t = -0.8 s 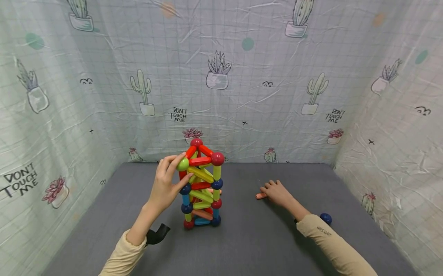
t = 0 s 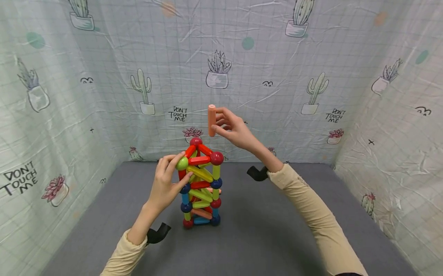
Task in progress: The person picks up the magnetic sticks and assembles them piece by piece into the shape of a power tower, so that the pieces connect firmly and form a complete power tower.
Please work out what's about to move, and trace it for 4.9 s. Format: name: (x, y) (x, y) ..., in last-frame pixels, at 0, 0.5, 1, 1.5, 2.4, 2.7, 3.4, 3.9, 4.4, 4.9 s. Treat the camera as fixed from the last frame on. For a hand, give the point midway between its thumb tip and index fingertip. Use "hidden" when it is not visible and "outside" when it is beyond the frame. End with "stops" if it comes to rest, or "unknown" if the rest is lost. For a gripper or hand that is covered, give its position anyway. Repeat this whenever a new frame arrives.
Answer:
long peach magnetic stick: (212, 120) (192, 124) stops
long peach magnetic stick: hidden hidden (174, 186) (174, 186) (163, 136) (172, 141) stops
long peach magnetic stick: (211, 190) (211, 190) (211, 190) (211, 190) (211, 190) (211, 190) (211, 190) (211, 190) (212, 190) (224, 191)
left hand: (187, 165) (186, 164) (166, 167) (172, 185) (166, 139) (174, 145) (181, 152) stops
right hand: (210, 122) (191, 124) (210, 150) (211, 159) (212, 158) (212, 158) (221, 166) (219, 185) (220, 190) (228, 189)

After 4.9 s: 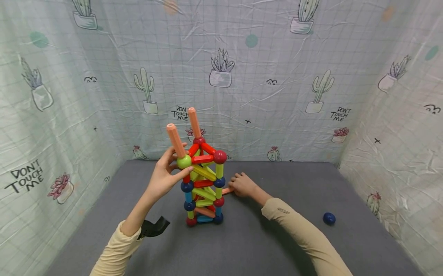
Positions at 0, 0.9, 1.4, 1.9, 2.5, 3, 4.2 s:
long peach magnetic stick: (176, 141) (182, 139) (181, 140) (181, 140) (182, 139) (184, 138) (188, 137)
long peach magnetic stick: (227, 191) (220, 137) stops
dark blue magnetic ball: (329, 219) (329, 219) (329, 219) (328, 219) (309, 195) (238, 118) (187, 114)
left hand: (186, 155) (183, 147) (181, 149) (181, 149) (182, 148) (185, 143) (190, 140)
right hand: (231, 188) (218, 144) (285, 180) (319, 220) (299, 196) (234, 122) (192, 109)

